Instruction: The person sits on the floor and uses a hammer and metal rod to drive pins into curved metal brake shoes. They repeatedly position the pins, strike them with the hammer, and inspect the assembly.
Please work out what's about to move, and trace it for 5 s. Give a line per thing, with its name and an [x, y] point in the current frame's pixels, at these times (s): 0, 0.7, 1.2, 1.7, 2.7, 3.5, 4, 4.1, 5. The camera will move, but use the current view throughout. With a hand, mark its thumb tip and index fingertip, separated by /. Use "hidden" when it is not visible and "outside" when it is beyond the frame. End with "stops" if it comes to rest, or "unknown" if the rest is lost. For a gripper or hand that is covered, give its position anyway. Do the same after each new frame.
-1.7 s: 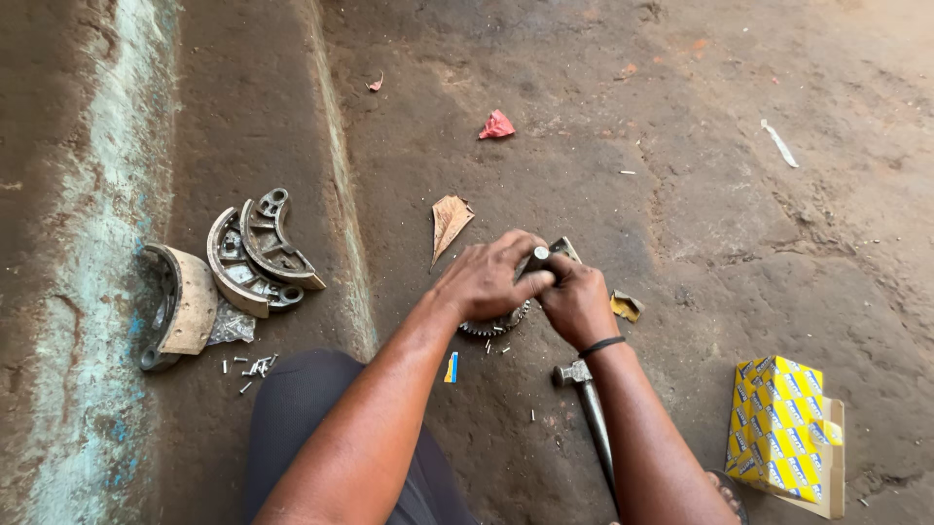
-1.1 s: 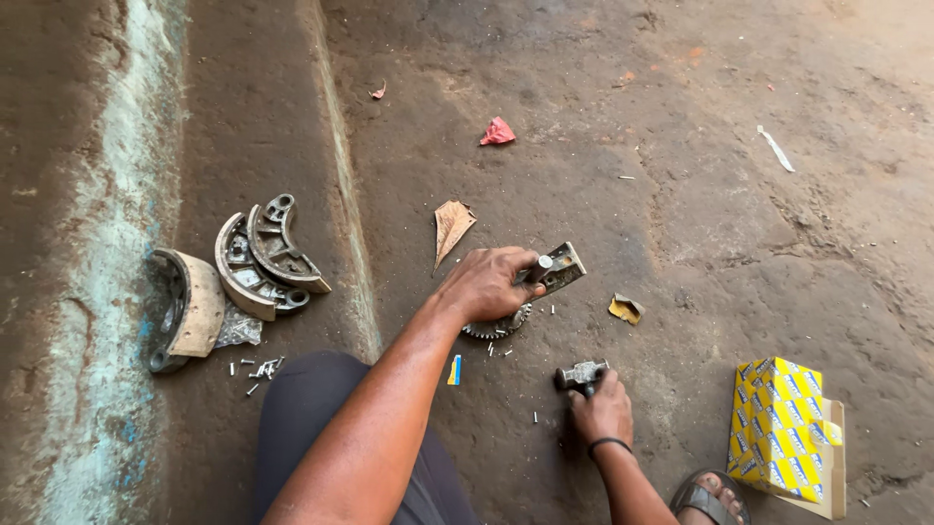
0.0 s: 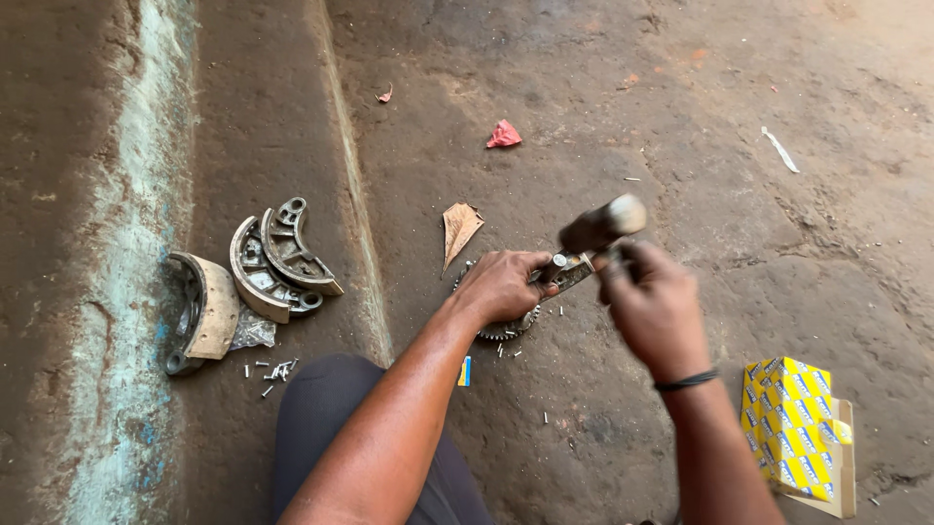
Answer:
steel hammer: [609, 236] [594, 252] [617, 273] [606, 260] [595, 246] [599, 241] [785, 97] [842, 30] [607, 232]
right hand: [602, 262]/[605, 257] [594, 267]/[602, 259] [595, 281]/[604, 291] [589, 273]/[594, 282] [601, 273]/[620, 257] [602, 265]/[618, 252] [773, 177]/[766, 189] [827, 159]/[810, 167] [615, 266]/[621, 251]

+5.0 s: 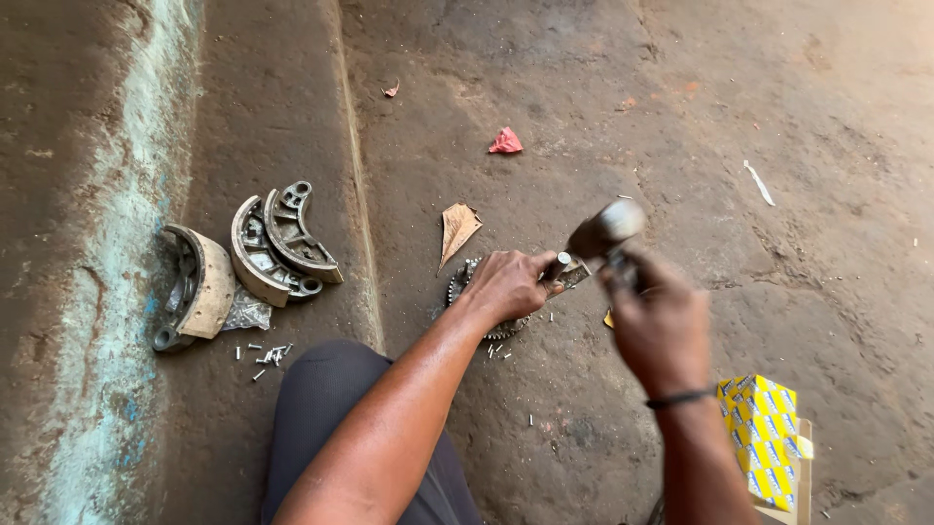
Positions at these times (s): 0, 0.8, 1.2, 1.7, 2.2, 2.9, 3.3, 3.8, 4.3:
steel hammer: [610, 239] [633, 228] [650, 195] [611, 243] [583, 241] [629, 254] [603, 361] [571, 401] [571, 401]
metal punch rod: [558, 265] [549, 261] [556, 264] [556, 264] [548, 280] [548, 263] [524, 250] [481, 254] [470, 264]
curved metal brake shoe: [566, 277] [555, 274] [560, 275] [551, 278] [557, 291] [554, 272] [544, 284] [526, 276] [516, 271]
left hand: [560, 285]/[556, 267] [556, 282]/[549, 260] [558, 284]/[552, 265] [550, 286]/[554, 261] [560, 293]/[556, 272] [557, 279]/[544, 266] [540, 265]/[527, 255] [476, 242]/[479, 250] [457, 252]/[481, 260]
right hand: [612, 274]/[618, 260] [619, 263]/[634, 236] [643, 231]/[647, 211] [613, 274]/[623, 257] [595, 290]/[606, 265] [609, 289]/[617, 275] [596, 384]/[606, 374] [510, 364]/[510, 355] [531, 346]/[533, 343]

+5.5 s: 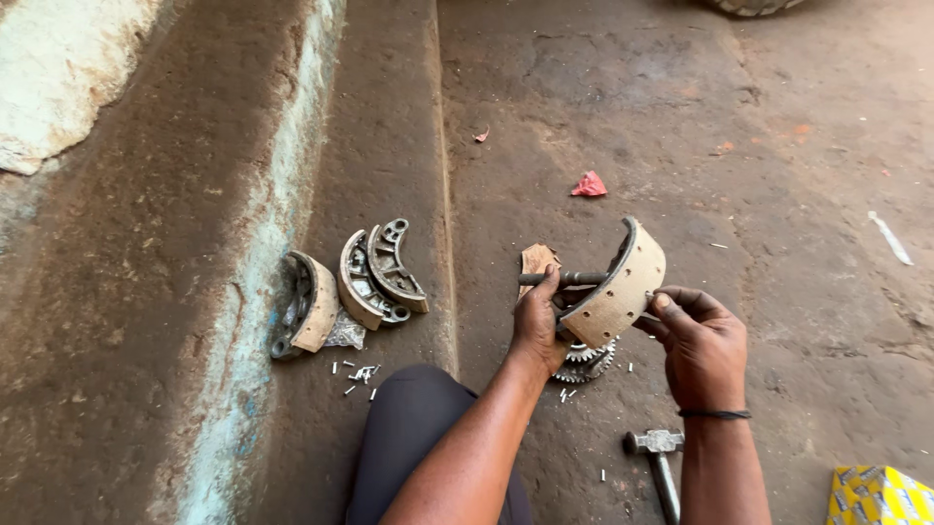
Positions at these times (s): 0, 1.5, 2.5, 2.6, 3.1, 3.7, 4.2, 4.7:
metal punch rod: [565, 279] [575, 282] [608, 315] [603, 313] [606, 316] [610, 315] [626, 310] [635, 312]
curved metal brake shoe: [613, 292] [613, 296] [620, 323] [615, 323] [617, 328] [622, 322] [637, 323] [631, 326]
left hand: [552, 266]/[587, 277] [558, 270]/[588, 282] [617, 309]/[605, 311] [613, 307]/[599, 306] [616, 308]/[605, 306] [622, 311]/[606, 304] [638, 328]/[619, 311] [635, 326]/[627, 307]
right hand: [663, 299]/[657, 292] [642, 316]/[651, 294] [628, 354]/[617, 341] [623, 352]/[613, 341] [622, 358]/[620, 352] [618, 353]/[613, 348] [620, 359]/[612, 347] [647, 330]/[649, 303]

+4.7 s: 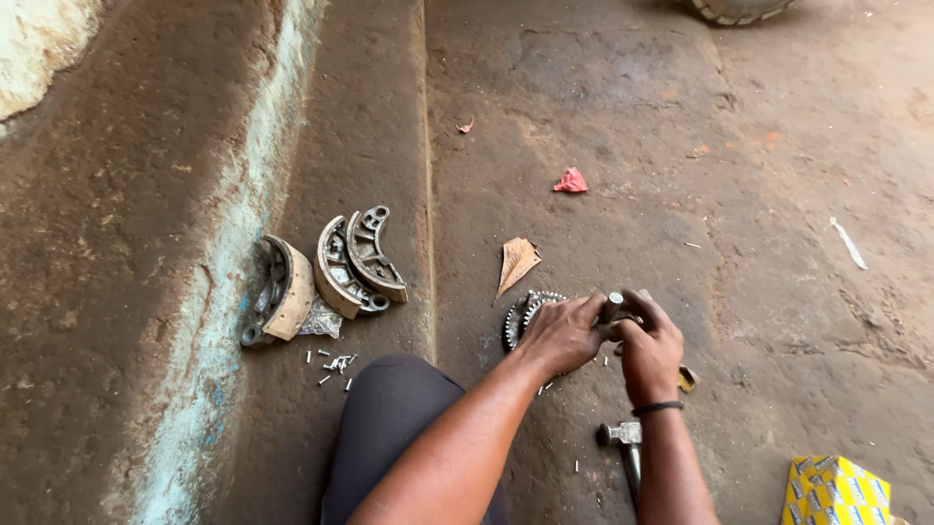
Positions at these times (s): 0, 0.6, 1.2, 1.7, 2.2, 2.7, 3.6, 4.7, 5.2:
steel hammer: [629, 452] [629, 452] [629, 452] [632, 436] [629, 440] [723, 329] [671, 299] [650, 317] [677, 319]
metal punch rod: [611, 306] [623, 305] [620, 310] [612, 310] [617, 311] [618, 311] [621, 313] [614, 331] [610, 292]
curved metal brake shoe: [607, 321] [606, 323] [608, 324] [618, 319] [621, 321] [624, 322] [623, 322] [626, 333] [619, 310]
left hand: [611, 321]/[604, 301] [583, 336]/[601, 319] [612, 343]/[608, 313] [607, 334]/[604, 313] [606, 332]/[603, 315] [606, 332]/[606, 318] [626, 339]/[611, 312] [617, 354]/[620, 325] [621, 314]/[603, 299]
right hand: [623, 324]/[625, 298] [611, 313]/[617, 305] [609, 321]/[611, 307] [633, 440]/[656, 438] [630, 447]/[642, 449] [674, 319]/[683, 327] [647, 307]/[648, 302] [655, 319]/[667, 305] [674, 324]/[674, 330]

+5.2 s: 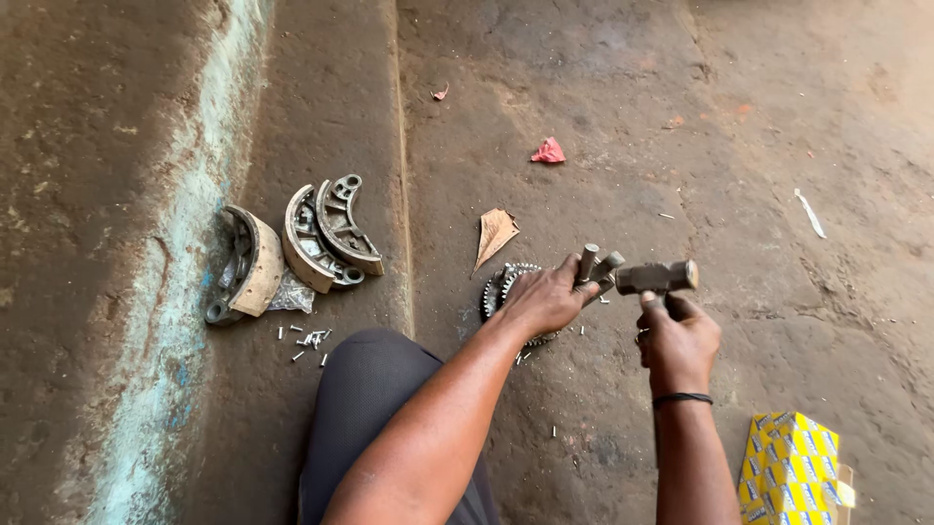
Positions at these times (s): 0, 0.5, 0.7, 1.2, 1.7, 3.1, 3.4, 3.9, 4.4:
steel hammer: [657, 284] [638, 297] [641, 295] [657, 286] [656, 278] [666, 295] [614, 391] [677, 304] [634, 258]
metal punch rod: [587, 264] [589, 267] [596, 271] [597, 271] [595, 269] [582, 266] [580, 259] [597, 274] [592, 284]
right hand: [648, 294]/[648, 300] [627, 308]/[629, 315] [628, 305]/[630, 312] [645, 298]/[647, 300] [648, 295]/[656, 291] [656, 305]/[667, 304] [612, 410]/[625, 404] [668, 318]/[673, 312] [633, 284]/[652, 272]

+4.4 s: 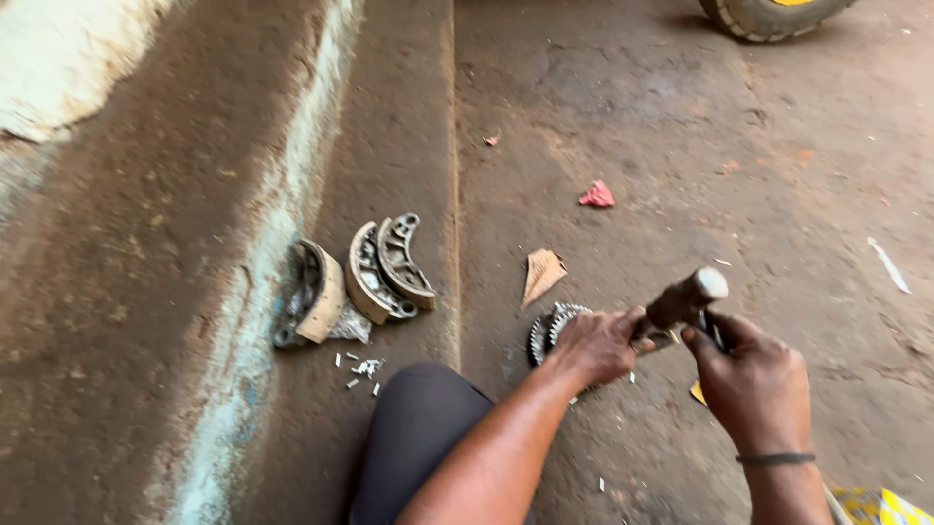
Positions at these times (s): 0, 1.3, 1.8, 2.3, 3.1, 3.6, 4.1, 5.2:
steel hammer: [690, 303] [701, 297] [698, 306] [699, 307] [699, 307] [702, 300] hidden [688, 414]

